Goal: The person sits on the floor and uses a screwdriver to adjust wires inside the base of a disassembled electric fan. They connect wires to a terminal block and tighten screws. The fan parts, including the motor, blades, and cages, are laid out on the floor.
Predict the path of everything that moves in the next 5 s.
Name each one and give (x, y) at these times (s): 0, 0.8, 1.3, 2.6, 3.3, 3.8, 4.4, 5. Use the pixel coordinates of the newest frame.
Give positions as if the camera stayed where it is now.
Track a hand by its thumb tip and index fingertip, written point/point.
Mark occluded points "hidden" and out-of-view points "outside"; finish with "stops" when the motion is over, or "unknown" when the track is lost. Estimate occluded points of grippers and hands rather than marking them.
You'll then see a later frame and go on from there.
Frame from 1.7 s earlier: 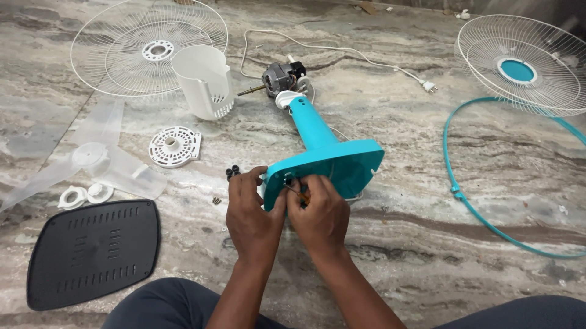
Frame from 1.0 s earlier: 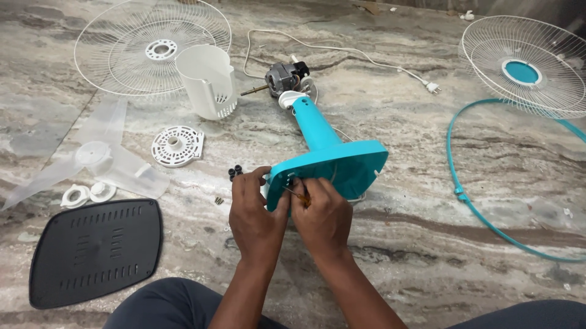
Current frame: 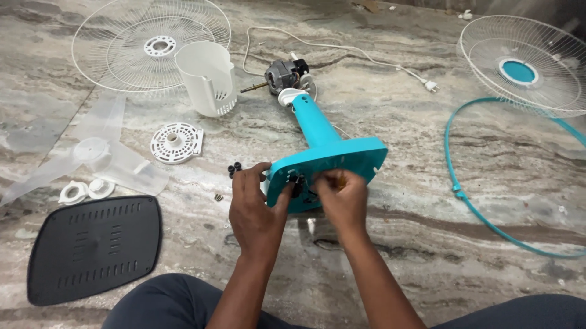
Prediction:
yellow-handled screwdriver: (340, 182) (324, 188) (325, 188) (342, 181) stops
right hand: (315, 173)/(315, 176) (298, 182)/(301, 184) (296, 180)/(301, 182) (313, 184)/(312, 178) (306, 177)/(312, 174) (305, 179)/(310, 174) (299, 179)/(305, 178) (305, 177)/(309, 176)

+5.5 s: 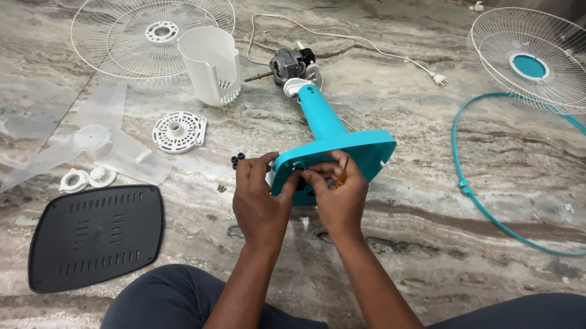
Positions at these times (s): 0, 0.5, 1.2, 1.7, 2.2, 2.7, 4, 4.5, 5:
yellow-handled screwdriver: (342, 178) (335, 180) (317, 184) (321, 184) (311, 180) (308, 181) (328, 207) (321, 203) (321, 202)
right hand: (307, 168)/(321, 150) (306, 168)/(316, 160) (304, 167)/(313, 164) (305, 166)/(312, 172) (307, 169)/(314, 180) (302, 173)/(311, 177) (329, 217)/(337, 206) (320, 212)/(327, 201) (321, 213)/(327, 202)

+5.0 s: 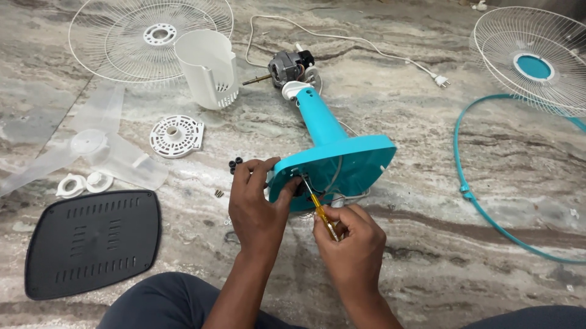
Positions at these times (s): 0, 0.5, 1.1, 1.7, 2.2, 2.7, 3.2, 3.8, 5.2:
left hand: (296, 182)/(277, 161) (294, 182)/(276, 163) (294, 181)/(276, 163) (293, 181)/(276, 162) (293, 181)/(277, 163) (295, 181)/(276, 162) (294, 181)/(276, 161) (299, 184)/(273, 159) (306, 189)/(279, 159)
right hand: (319, 219)/(326, 208) (313, 218)/(322, 207) (314, 218)/(322, 201) (311, 217)/(317, 204) (317, 215)/(324, 202) (314, 208)/(314, 212) (314, 213)/(323, 202) (316, 205)/(324, 193) (312, 220)/(316, 212)

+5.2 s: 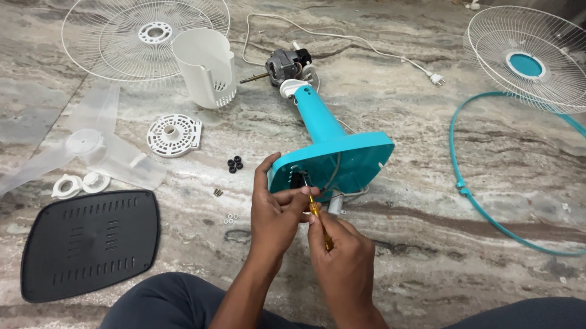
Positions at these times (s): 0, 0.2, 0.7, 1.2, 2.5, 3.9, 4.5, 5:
left hand: (306, 188)/(278, 158) (308, 189)/(279, 159) (306, 187)/(278, 158) (308, 186)/(277, 160) (304, 185)/(276, 158) (296, 182)/(277, 159) (303, 183)/(276, 158) (299, 186)/(275, 160)

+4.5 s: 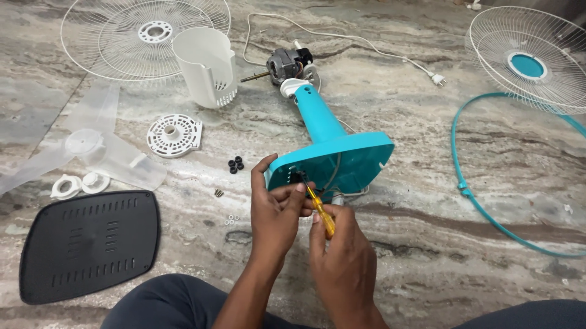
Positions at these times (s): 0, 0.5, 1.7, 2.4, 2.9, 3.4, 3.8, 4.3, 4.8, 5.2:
yellow-handled screwdriver: (320, 209) (317, 206) (317, 209) (317, 204) (338, 201) (369, 199) (425, 196) (390, 202) (389, 199) (347, 208)
left hand: (303, 184)/(277, 159) (300, 187)/(275, 161) (308, 190)/(274, 161) (303, 191)/(276, 161) (290, 194)/(267, 153) (284, 208)/(277, 212) (284, 215)/(277, 205) (292, 214)/(285, 208) (289, 206)/(289, 190) (284, 198)/(298, 201)
right hand: (315, 219)/(326, 210) (319, 214)/(322, 222) (309, 219)/(320, 213) (315, 208)/(309, 215) (344, 206)/(340, 207) (370, 215)/(367, 206) (411, 211)/(409, 203) (391, 209)/(392, 203) (380, 201)/(388, 200) (323, 208)/(322, 206)

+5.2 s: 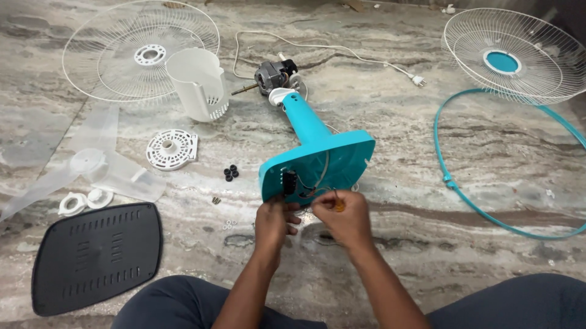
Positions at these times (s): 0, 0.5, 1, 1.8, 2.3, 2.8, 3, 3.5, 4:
yellow-handled screwdriver: (339, 205) (321, 210) (314, 208) (311, 205) (312, 206) (309, 206) (309, 206) (312, 205) (311, 215)
left hand: (280, 198)/(294, 201) (271, 199)/(293, 195) (268, 198)/(287, 197) (271, 196)/(290, 194) (272, 200)/(289, 193) (275, 204)/(288, 192) (278, 206)/(289, 191) (288, 213)/(288, 190) (289, 213)/(287, 189)
right hand: (316, 205)/(315, 204) (301, 205)/(300, 199) (295, 205)/(294, 201) (294, 200)/(296, 197) (293, 201)/(297, 198) (294, 200)/(297, 197) (292, 202)/(297, 199) (297, 209)/(299, 204) (306, 224)/(315, 217)

